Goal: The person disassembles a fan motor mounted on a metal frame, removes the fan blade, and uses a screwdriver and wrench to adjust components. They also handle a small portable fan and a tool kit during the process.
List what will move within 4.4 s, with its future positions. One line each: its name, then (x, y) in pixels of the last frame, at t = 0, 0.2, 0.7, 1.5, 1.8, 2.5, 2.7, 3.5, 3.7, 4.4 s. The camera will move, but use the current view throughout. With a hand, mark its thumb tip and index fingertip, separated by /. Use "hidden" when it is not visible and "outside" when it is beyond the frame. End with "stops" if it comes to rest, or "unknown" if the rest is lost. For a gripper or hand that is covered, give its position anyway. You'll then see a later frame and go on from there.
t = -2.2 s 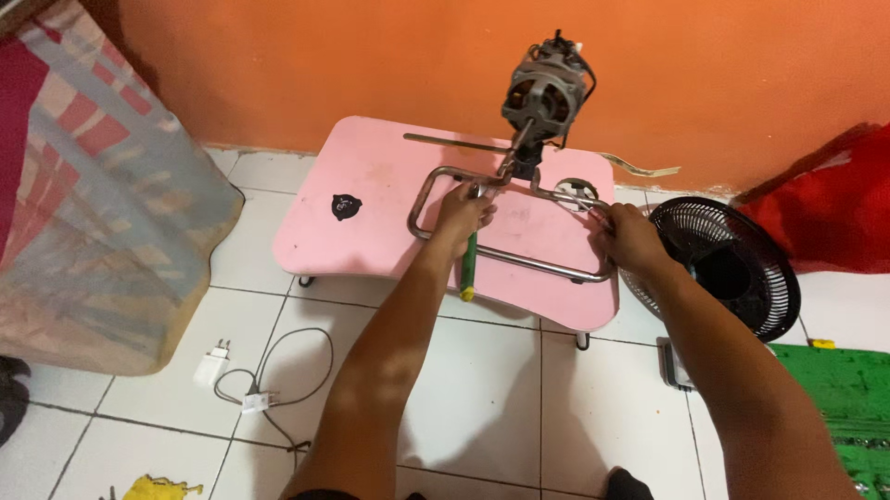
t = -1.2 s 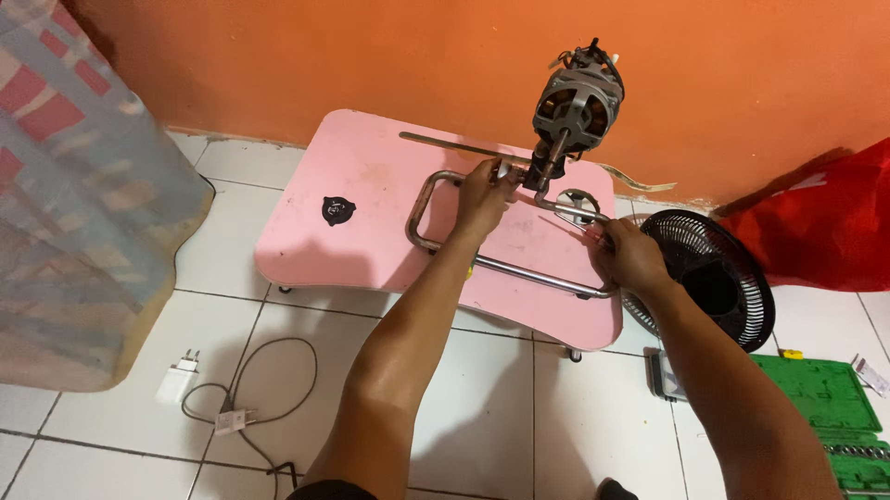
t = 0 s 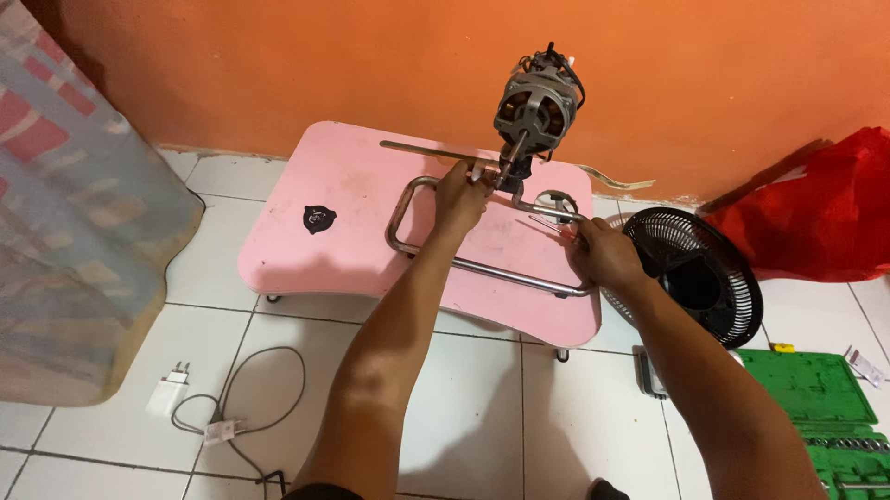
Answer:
fan motor on metal frame: (528, 133) (527, 133) (528, 133) (524, 137) (508, 140) (490, 147) stops
green-handled ratchet wrench: (476, 175) (475, 174) (478, 176) (454, 237) (441, 239) (428, 229) (429, 227) hidden hidden (420, 233)
red and black screwdriver: (565, 235) (565, 235) (565, 236) (564, 238) (561, 238) (551, 255) (549, 235) (547, 226) stops
left hand: (489, 176)/(488, 175) (482, 175)/(488, 171) (487, 175)/(493, 162) (482, 165)/(484, 164) (471, 169)/(472, 172) (446, 182)/(458, 182) (455, 184)/(459, 191) (453, 186)/(452, 181) (454, 187)/(452, 182) (447, 187)/(454, 191)
right hand: (568, 243)/(576, 225) (568, 246)/(574, 223) (569, 243)/(577, 230) (569, 242)/(575, 232) (564, 251)/(572, 240) (554, 270)/(559, 259) (550, 249)/(560, 238) (555, 242)/(555, 224) stops

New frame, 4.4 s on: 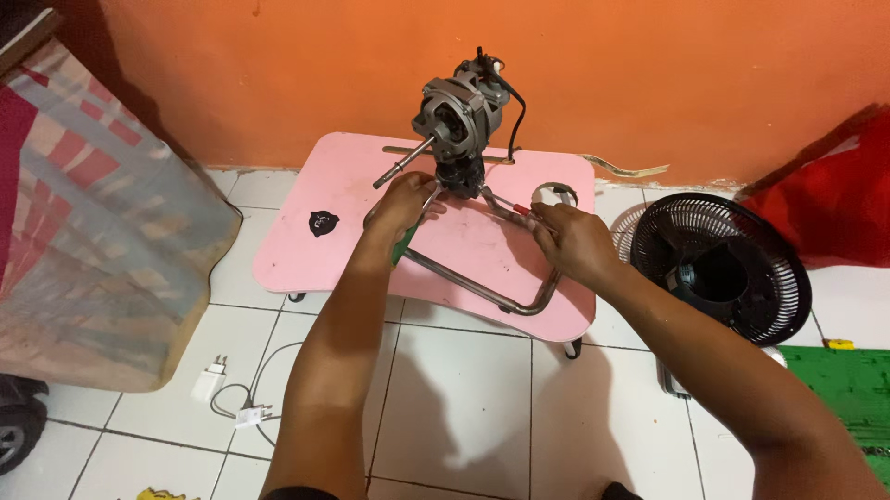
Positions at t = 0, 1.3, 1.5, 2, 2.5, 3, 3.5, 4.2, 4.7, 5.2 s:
green-handled ratchet wrench: (413, 226) (417, 228) (415, 229) (415, 229) (413, 236) (405, 231) (425, 202) (436, 200) (427, 193) (430, 191)
left hand: (435, 181)/(445, 185) (435, 180)/(441, 185) (428, 180)/(439, 184) (430, 185)/(427, 182) (428, 197)/(437, 196) (427, 198)/(433, 199) (423, 199)/(433, 193) (431, 203)/(435, 175) (434, 195)/(431, 190) (427, 197)/(435, 189)
right hand: (533, 227)/(534, 209) (533, 230)/(535, 217) (534, 229)/(534, 215) (540, 218)/(536, 228) (542, 213)/(526, 222) (531, 213)/(523, 211) (532, 223)/(522, 200) (532, 203)/(526, 211) (525, 212)/(521, 205) (526, 215)/(524, 200)

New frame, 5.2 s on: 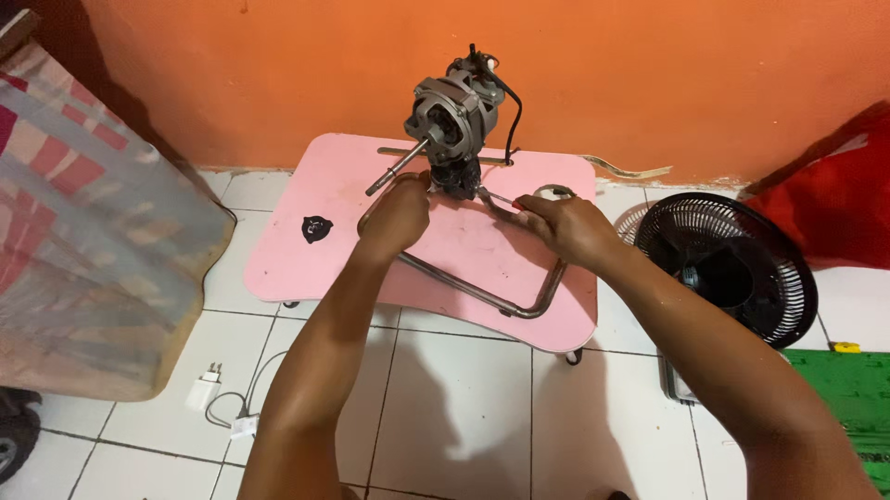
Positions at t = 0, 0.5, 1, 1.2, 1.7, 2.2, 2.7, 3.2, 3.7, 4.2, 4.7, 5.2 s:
green-handled ratchet wrench: (424, 194) (428, 197) (430, 204) (431, 203) (424, 194) (433, 197) (432, 188) (434, 197) (431, 190) (415, 229) (413, 222) (410, 223)
left hand: (421, 201)/(429, 192) (429, 195)/(440, 199) (431, 204)/(432, 188) (434, 206)/(429, 197) (422, 192)/(428, 183) (437, 197)/(433, 196) (424, 192)/(434, 180) (430, 194)/(436, 194) (431, 196)/(431, 194) (429, 183)/(435, 186) stops
right hand: (521, 219)/(519, 204) (526, 208)/(522, 211) (528, 208)/(523, 215) (527, 212)/(520, 206) (521, 221)/(516, 202) (532, 201)/(532, 222) (524, 217)/(522, 210) (533, 211)/(518, 222) (539, 223)/(524, 191) (530, 225)/(528, 205) stops

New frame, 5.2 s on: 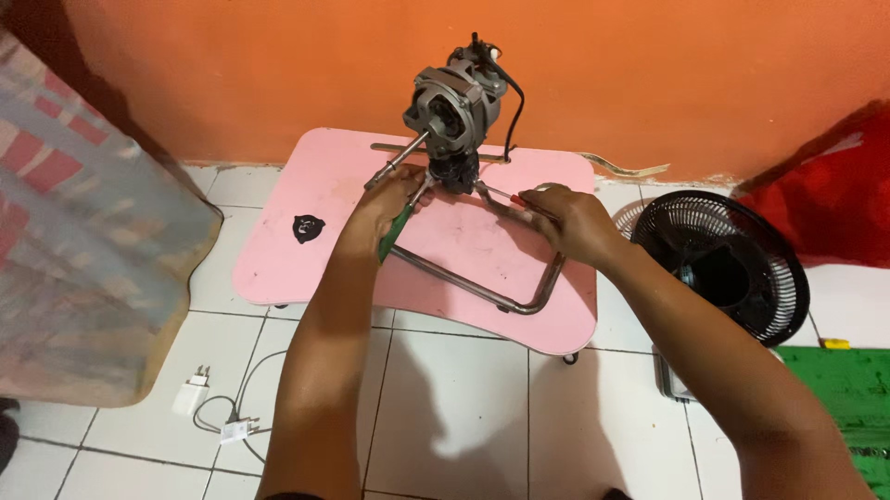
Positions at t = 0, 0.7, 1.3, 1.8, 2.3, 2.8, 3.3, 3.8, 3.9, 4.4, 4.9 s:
green-handled ratchet wrench: (403, 218) (417, 184) (394, 230) (392, 226) (399, 211) (392, 231) (392, 235) (408, 197) (411, 191) (421, 195) (429, 199)
left hand: (420, 174)/(430, 179) (416, 179)/(431, 180) (418, 189)/(428, 189) (422, 180)/(434, 194) (429, 171)/(431, 186) (424, 183)/(426, 189) (432, 184)/(433, 178) (422, 159)/(419, 151) (422, 157)/(419, 147) (425, 145)/(423, 131) (435, 186)/(429, 163)
right hand: (527, 218)/(522, 194) (532, 197)/(523, 216) (528, 210)/(530, 202) (522, 211)/(514, 201) (526, 208)/(516, 189) (522, 216)/(513, 197) (542, 198)/(516, 206) (538, 198)/(522, 213) (536, 195)/(514, 206) (515, 197)/(510, 215) (521, 203)/(510, 193)

